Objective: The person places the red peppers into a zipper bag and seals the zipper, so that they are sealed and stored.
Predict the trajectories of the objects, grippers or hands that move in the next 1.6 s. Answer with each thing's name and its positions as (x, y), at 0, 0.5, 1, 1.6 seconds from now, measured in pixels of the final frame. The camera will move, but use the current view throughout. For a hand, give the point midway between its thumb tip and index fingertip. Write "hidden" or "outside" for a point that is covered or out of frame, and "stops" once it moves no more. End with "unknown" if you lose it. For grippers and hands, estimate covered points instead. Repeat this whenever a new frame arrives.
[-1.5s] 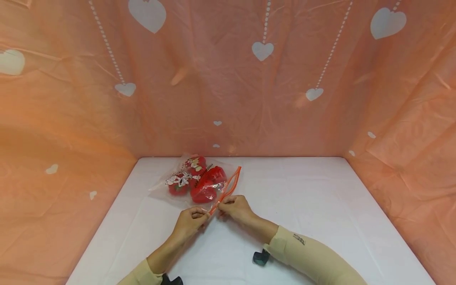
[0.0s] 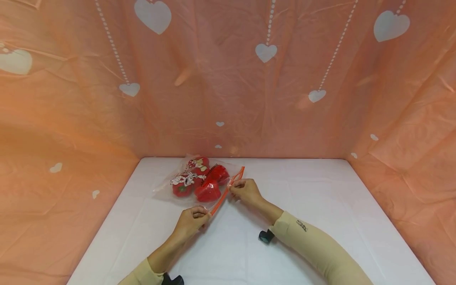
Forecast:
right hand: (227, 189) (232, 183) (235, 176) (239, 170)

